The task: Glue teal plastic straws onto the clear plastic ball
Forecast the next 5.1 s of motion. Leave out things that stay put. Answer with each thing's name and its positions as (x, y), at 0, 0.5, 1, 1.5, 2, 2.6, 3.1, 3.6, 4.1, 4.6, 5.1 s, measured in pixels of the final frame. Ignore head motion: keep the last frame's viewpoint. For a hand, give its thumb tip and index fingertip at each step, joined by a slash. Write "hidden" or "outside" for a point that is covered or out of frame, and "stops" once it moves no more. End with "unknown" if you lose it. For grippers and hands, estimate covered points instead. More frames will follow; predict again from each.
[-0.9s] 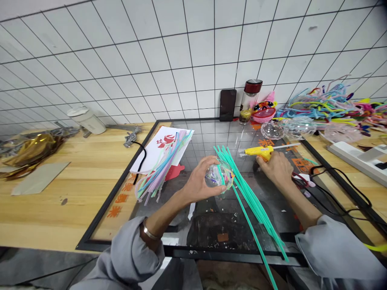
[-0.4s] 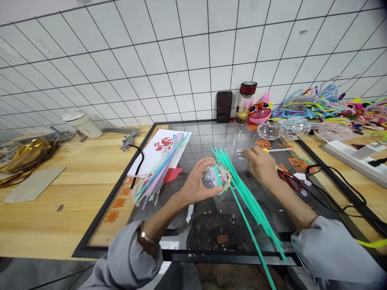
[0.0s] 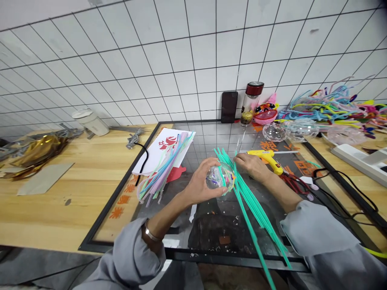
teal plastic straw: (259, 211) (286, 210) (267, 224) (259, 224) (256, 226) (256, 227) stops
left hand: (224, 189)/(221, 167) (224, 189)/(221, 166) (225, 188)/(222, 167) (224, 188)/(222, 167) (224, 189)/(223, 167) (224, 189)/(223, 166) (224, 189)/(223, 166) (223, 189)/(223, 166) (224, 190)/(223, 168) (225, 192)/(224, 169) (227, 206)/(225, 169)
right hand: (240, 159)/(235, 162) (252, 180)/(255, 183) (238, 190)/(234, 192) (235, 190)/(230, 192) (233, 193)/(228, 197) (235, 195)/(231, 199) (234, 194)/(231, 198) stops

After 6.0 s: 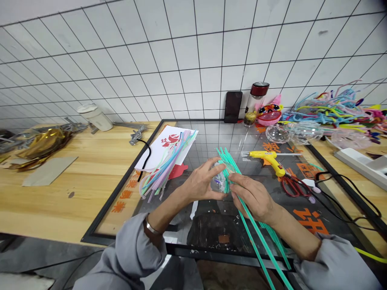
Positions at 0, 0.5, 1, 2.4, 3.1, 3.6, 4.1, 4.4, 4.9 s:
right hand: (236, 192)/(228, 190) (234, 192)/(228, 188) (234, 191)/(228, 187) (239, 189)/(227, 182) (239, 188)/(226, 181) (239, 188)/(225, 181) (238, 188)/(226, 180) stops

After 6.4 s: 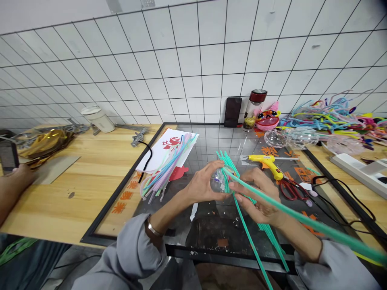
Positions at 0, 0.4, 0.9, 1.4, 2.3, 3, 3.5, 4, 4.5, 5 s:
yellow hot glue gun: (267, 161) (267, 161) (264, 159) (265, 157) (258, 162) stops
teal plastic straw: (290, 213) (248, 230) (249, 229) (257, 230) stops
right hand: (239, 193)/(231, 188) (259, 172)/(252, 172) (259, 164)/(272, 166) (266, 166)/(273, 165) (256, 171)/(266, 173) (258, 170)/(268, 175) (259, 169)/(272, 178) stops

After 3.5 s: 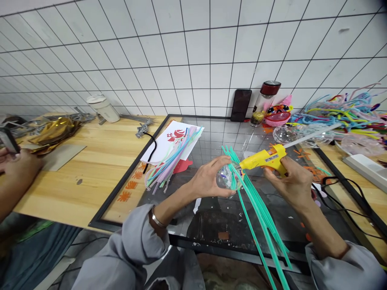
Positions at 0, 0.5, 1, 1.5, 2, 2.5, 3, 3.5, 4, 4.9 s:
yellow hot glue gun: (268, 158) (268, 158) (269, 158) (269, 158) (269, 158) (269, 158) (269, 158) (269, 158) (269, 158) (276, 152)

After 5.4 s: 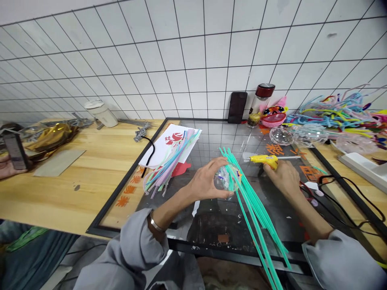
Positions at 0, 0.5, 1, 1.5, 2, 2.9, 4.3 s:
teal plastic straw: (257, 227) (259, 226) (269, 227) (270, 227) (266, 227) (253, 231) (250, 229)
right hand: (265, 164)/(273, 167) (260, 166)/(259, 156) (241, 187)/(232, 184) (241, 190)/(232, 186) (239, 192)/(231, 189) (240, 191)/(232, 191) (232, 180)/(228, 167)

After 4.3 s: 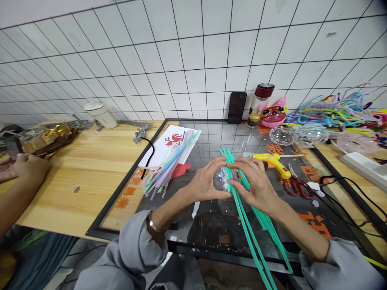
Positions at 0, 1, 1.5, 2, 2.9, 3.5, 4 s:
left hand: (230, 196)/(230, 165) (230, 197)/(229, 164) (230, 197)/(229, 163) (230, 198)/(230, 165) (231, 199)/(231, 168) (232, 199)/(232, 167) (233, 205)/(231, 167)

